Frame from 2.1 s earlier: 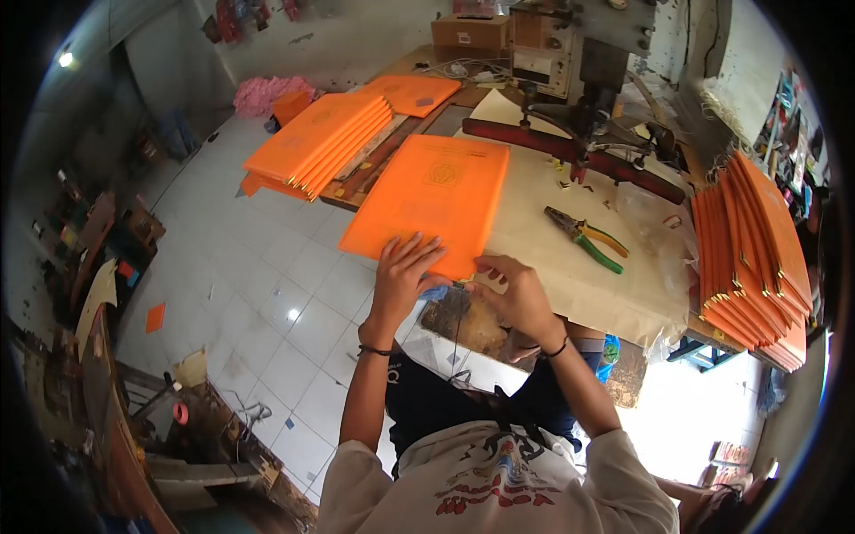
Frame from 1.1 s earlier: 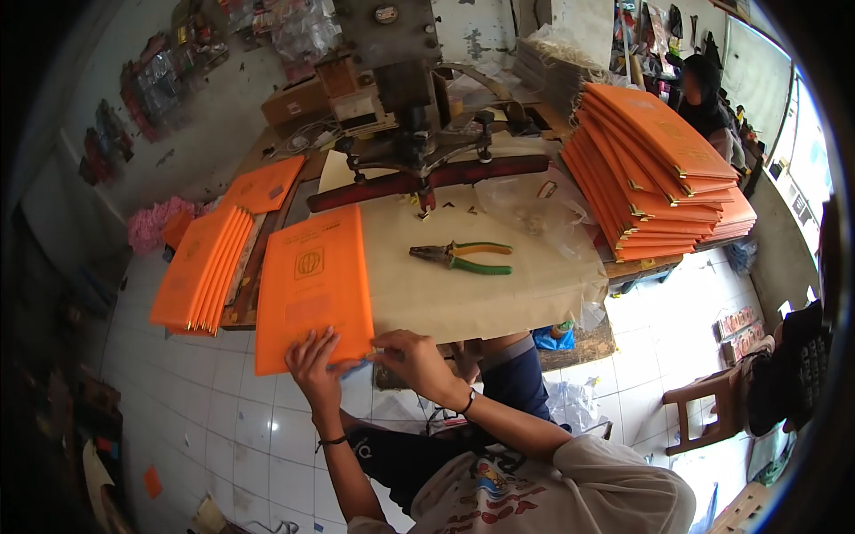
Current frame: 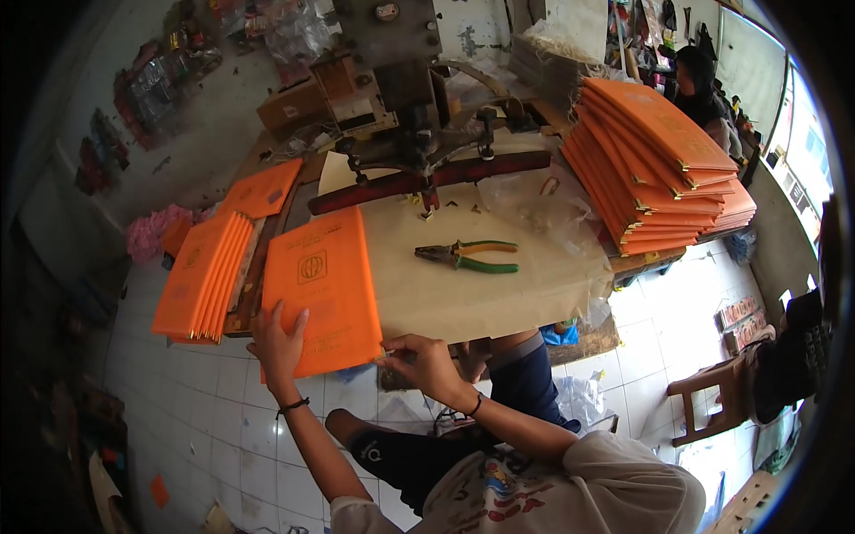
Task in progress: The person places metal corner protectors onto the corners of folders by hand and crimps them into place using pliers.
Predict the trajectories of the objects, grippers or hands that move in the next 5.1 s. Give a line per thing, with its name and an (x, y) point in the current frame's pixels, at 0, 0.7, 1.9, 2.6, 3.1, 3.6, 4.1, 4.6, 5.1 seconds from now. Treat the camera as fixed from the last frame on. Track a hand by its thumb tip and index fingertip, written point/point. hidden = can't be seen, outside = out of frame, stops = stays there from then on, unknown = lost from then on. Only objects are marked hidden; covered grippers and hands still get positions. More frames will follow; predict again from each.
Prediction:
left hand: (306, 315)/(278, 304) (308, 312)/(278, 303) (304, 309)/(278, 302) (303, 309)/(279, 303) (304, 309)/(278, 304) (314, 295)/(287, 281) (317, 294)/(289, 282) (317, 294)/(288, 281) (320, 304)/(289, 287)

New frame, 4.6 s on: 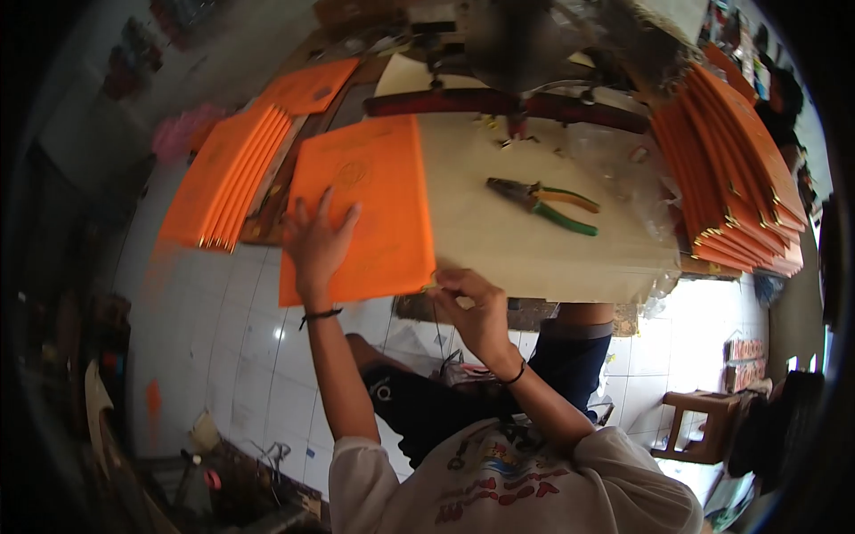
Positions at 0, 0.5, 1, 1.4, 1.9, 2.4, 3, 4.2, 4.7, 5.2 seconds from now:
orange folder with gold print: (358, 204) (350, 211) (334, 221) (338, 215) (343, 221) (344, 228) (340, 238) (345, 241) (345, 240) (345, 232)
pliers with green and yellow handles: (534, 199) (534, 199) (534, 199) (534, 199) (534, 199) (553, 194) (500, 338) (503, 338) (502, 337) (576, 286)
gold metal corner protector: (433, 286) (435, 291) (427, 292) (422, 283) (410, 320) (404, 323) (404, 325) stops
left hand: (359, 209)/(325, 188) (361, 222)/(326, 195) (321, 267)/(310, 257) (363, 290)/(413, 283) (358, 302)/(400, 293) (408, 326)/(394, 302) (390, 323)/(399, 312) (409, 333)/(404, 315) stops
right hand: (432, 293)/(441, 281) (428, 308)/(438, 276) (437, 288)/(432, 278) (432, 269)/(426, 268) (545, 218)/(554, 186) (553, 216)/(568, 207) (498, 367)/(488, 354) (522, 364)/(502, 357) (529, 369)/(504, 367) (577, 347)/(573, 331)

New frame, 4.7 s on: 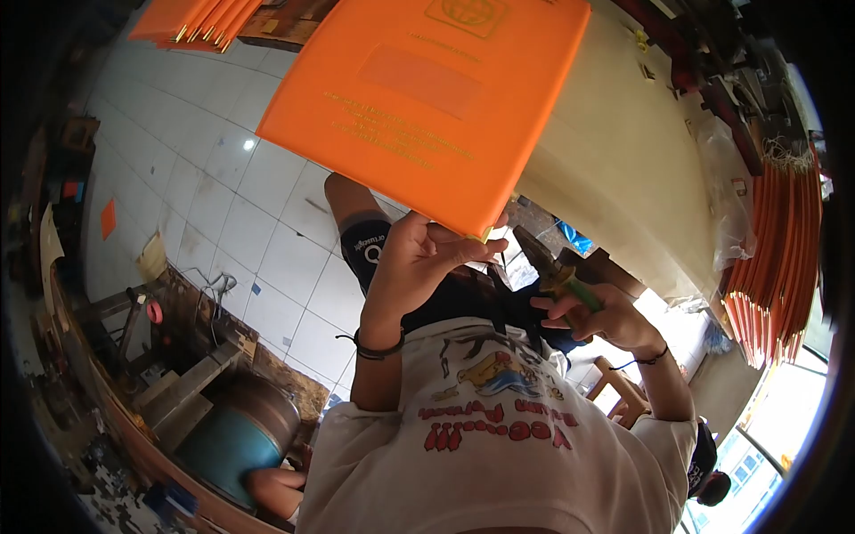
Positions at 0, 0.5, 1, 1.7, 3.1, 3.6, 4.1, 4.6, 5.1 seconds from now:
orange folder with gold print: (434, 73) (440, 63) (450, 67) (428, 66) (420, 80) stops
pliers with green and yellow handles: (558, 278) (683, 300) (634, 274) (557, 273) (547, 279) (551, 274) (548, 267) (549, 264) (550, 275)
left hand: (481, 242)/(480, 224) (477, 241)/(475, 221) (479, 238)/(477, 222) (481, 240)/(485, 207) (481, 248)/(480, 228) (479, 250)/(479, 232) (477, 251)/(482, 222) stops
right hand: (576, 332)/(549, 314) (652, 359)/(656, 340) (595, 299)/(593, 296) (543, 329)/(547, 317) (577, 326)/(533, 285) (579, 326)/(537, 264) (561, 297)/(552, 281) (556, 293)/(554, 286) (584, 321)/(547, 298)

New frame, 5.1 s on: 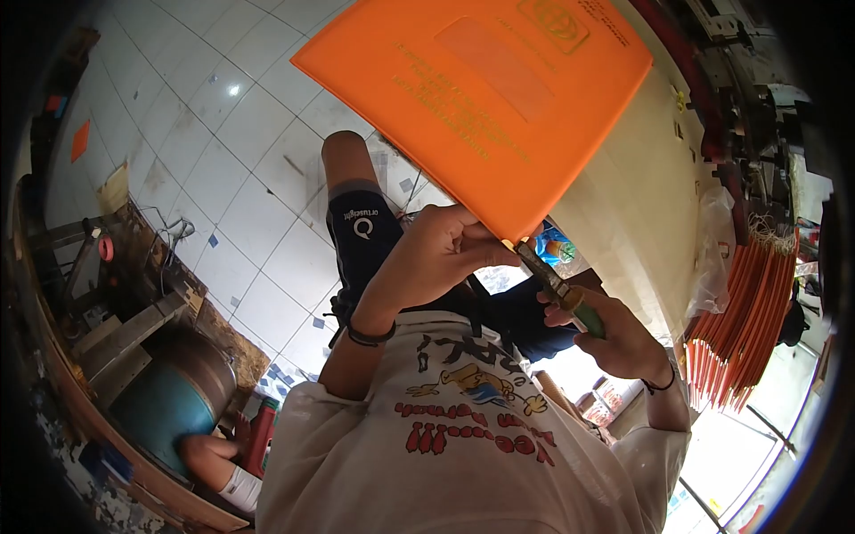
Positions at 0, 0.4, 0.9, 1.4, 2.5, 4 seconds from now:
right hand: (581, 342)/(553, 314) (583, 334)/(556, 314) (564, 332)/(553, 315) (557, 319)/(555, 309) (573, 331)/(550, 308) (565, 329)/(553, 308)

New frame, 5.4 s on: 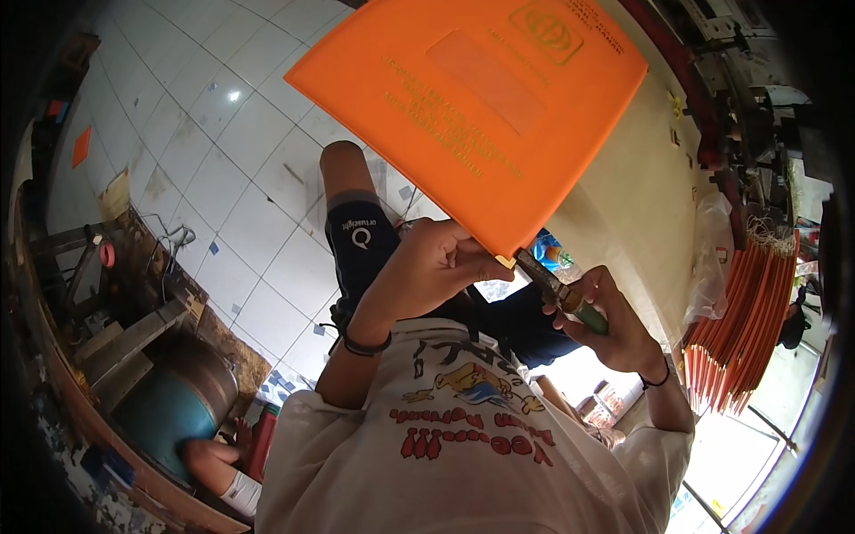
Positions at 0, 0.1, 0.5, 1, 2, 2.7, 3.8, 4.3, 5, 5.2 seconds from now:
orange folder with gold print: (492, 83) (493, 86) (492, 84) (491, 84) (543, 70) (581, 96) (561, 85) stops
pliers with green and yellow handles: (566, 296) (564, 298) (562, 299) (564, 298) (588, 333) (580, 318) (588, 312) stops
gold metal corner protector: (508, 262) (507, 261) (509, 263) (508, 261) (574, 250) (618, 247) (619, 241) stops
left hand: (505, 271)/(510, 246) (507, 270)/(510, 244) (508, 269)/(512, 243) (507, 269)/(510, 245) (577, 264)/(581, 227) (611, 229)/(616, 229) stops
right hand: (566, 323)/(559, 297) (560, 323)/(558, 309) (558, 323)/(549, 308) (557, 323)/(552, 315) (578, 366)/(574, 336) (550, 358)/(555, 319) (562, 343)/(561, 322) (566, 340)/(573, 317) (567, 320)/(567, 312) (566, 326)/(567, 318)

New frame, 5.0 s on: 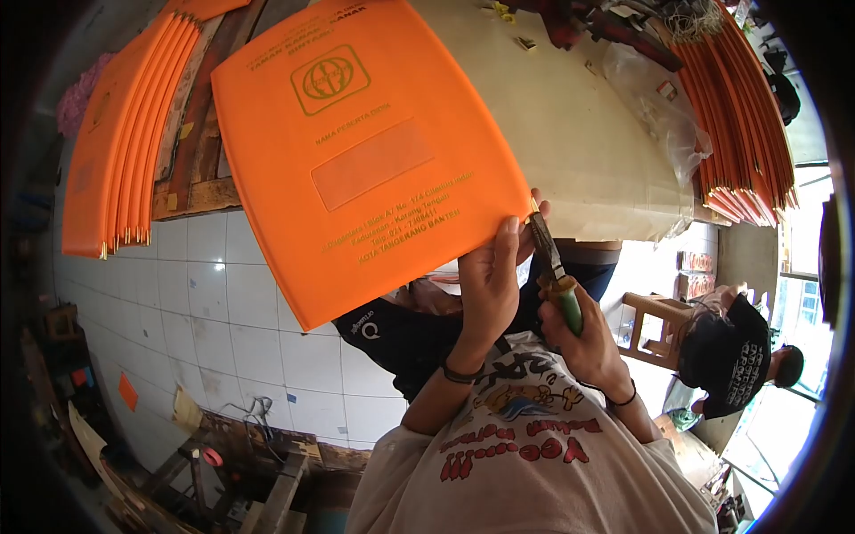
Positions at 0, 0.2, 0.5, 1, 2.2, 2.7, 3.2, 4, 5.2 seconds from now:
orange folder with gold print: (363, 150) (365, 149) (364, 149) (362, 147) (364, 152) (368, 152) (369, 147) (370, 149) (378, 160)
pliers with green and yellow handles: (558, 279) (558, 281) (558, 281) (557, 282) (556, 284) (553, 283) (552, 284) (552, 285) (620, 157)
gold metal corner protector: (533, 208) (534, 207) (533, 207) (533, 209) (534, 210) (535, 209) (535, 209) (533, 209) (507, 283)
left hand: (506, 219)/(526, 196) (507, 219)/(525, 194) (508, 217)/(527, 196) (506, 220)/(524, 197) (505, 218)/(525, 197) (508, 219)/(523, 196) (510, 217)/(522, 195) (509, 217)/(523, 196) (505, 287)/(503, 268)
right hand: (546, 306)/(545, 295) (547, 312)/(548, 300) (549, 334)/(537, 307) (553, 345)/(537, 308) (558, 335)/(545, 298) (535, 306)/(541, 293) (550, 330)/(538, 314) (554, 332)/(548, 321) (627, 194)/(631, 165)

